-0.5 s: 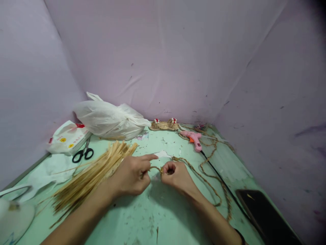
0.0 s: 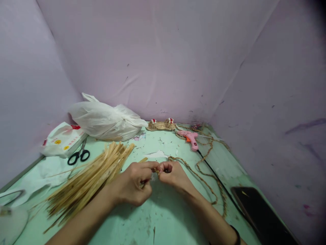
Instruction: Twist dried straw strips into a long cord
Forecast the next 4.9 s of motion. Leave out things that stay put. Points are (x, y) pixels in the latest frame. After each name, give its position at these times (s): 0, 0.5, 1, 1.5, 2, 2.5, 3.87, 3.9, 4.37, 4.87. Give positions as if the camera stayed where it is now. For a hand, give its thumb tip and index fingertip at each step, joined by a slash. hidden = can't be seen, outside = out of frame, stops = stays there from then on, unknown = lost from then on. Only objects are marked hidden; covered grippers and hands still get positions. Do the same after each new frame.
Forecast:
twisted straw cord: (157, 173) (154, 168) (154, 174) (155, 171) (158, 169) (163, 144) (160, 145) (161, 145) (165, 142) (161, 143)
left hand: (146, 183)/(145, 190) (149, 177)/(149, 184) (149, 176)/(148, 183) (150, 177)/(149, 184) (152, 175)/(152, 182) (158, 151)/(161, 154) (157, 148)/(158, 150) (157, 148)/(158, 150) (158, 147)/(157, 147) unknown
right hand: (160, 176)/(162, 177) (161, 169)/(160, 170) (158, 177)/(156, 178) (159, 168)/(159, 168) (160, 166)/(161, 166) (165, 142)/(164, 143) (165, 157)/(162, 161) (165, 158)/(162, 162) (182, 149)/(178, 149) (162, 148)/(161, 150)

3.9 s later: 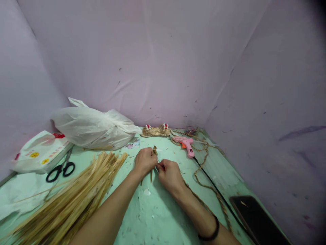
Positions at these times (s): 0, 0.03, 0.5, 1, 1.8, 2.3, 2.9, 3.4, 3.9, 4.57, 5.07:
right hand: (160, 168)/(157, 171) (160, 168)/(157, 172) (178, 157)/(174, 157) (157, 156)/(156, 159) (157, 157)/(153, 158) (154, 156)/(155, 161) (159, 158)/(157, 159) (156, 158)/(156, 158) (161, 151)/(160, 156) (156, 158)/(156, 160) (157, 157)/(156, 156)

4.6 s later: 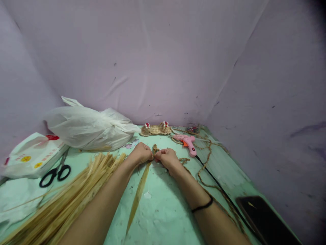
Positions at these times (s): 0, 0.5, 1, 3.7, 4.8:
twisted straw cord: (155, 151) (155, 149) (162, 158) hidden (157, 152)
dried straw strip: hidden hidden hidden (197, 178) (161, 162)
left hand: (151, 159)/(153, 158) (153, 158)/(152, 160) (159, 162)/(158, 161) unknown
right hand: (156, 157)/(156, 160) (157, 157)/(156, 156) (159, 158)/(159, 155) (165, 153)/(166, 153) (162, 160)/(159, 161)

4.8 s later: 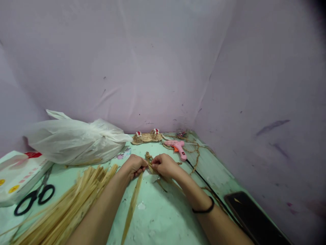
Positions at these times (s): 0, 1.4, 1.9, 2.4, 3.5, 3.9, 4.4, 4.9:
dried straw strip: (154, 170) hidden (166, 201) (146, 205) (144, 240) (141, 232) (141, 212) (148, 215)
left hand: (147, 166)/(145, 168) (149, 165)/(149, 166) (146, 165)/(146, 163) (147, 166)/(149, 163) (155, 179)/(157, 175) unknown

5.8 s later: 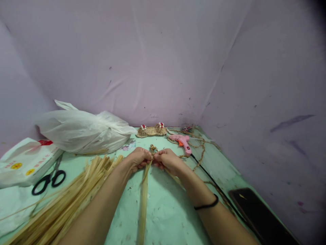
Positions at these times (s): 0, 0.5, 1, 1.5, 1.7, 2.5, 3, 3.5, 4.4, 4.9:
dried straw strip: (144, 201) (135, 202) (164, 203) (177, 187) (179, 189) (177, 193) (169, 190) (171, 195) (171, 191) (172, 191)
left hand: (153, 159)/(150, 160) (152, 164)/(151, 166) (154, 159)/(153, 161) (154, 163)/(153, 164) (154, 163)/(152, 163) (153, 161)/(148, 162) (149, 165)/(150, 166) (140, 164)/(142, 166) (90, 189)/(91, 191) (79, 179)/(79, 187)
right hand: (155, 157)/(155, 159) (155, 160)/(155, 160) (157, 160)/(156, 159) (156, 163)/(155, 161) (160, 163)/(158, 163) (156, 158)/(154, 160) (154, 162)/(155, 165) stops

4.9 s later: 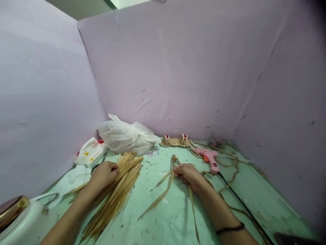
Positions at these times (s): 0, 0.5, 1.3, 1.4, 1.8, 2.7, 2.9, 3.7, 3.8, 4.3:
dried straw strip: (193, 204) (193, 201) (196, 207) (199, 208) (201, 208) (205, 210) (204, 210) (196, 207) (193, 206) (197, 210)
dried straw strip: hidden hidden hidden hidden (122, 197) (151, 191) (152, 194) (171, 205) (187, 206) (202, 204)
left hand: (118, 170)/(117, 176) (121, 181)/(118, 186) (126, 176)/(125, 181) (133, 180)/(132, 185) (135, 175)/(135, 180) (170, 171)/(167, 176) (173, 171)/(168, 177) (176, 175)/(174, 175) (177, 175)/(175, 176) (177, 170)/(178, 171)

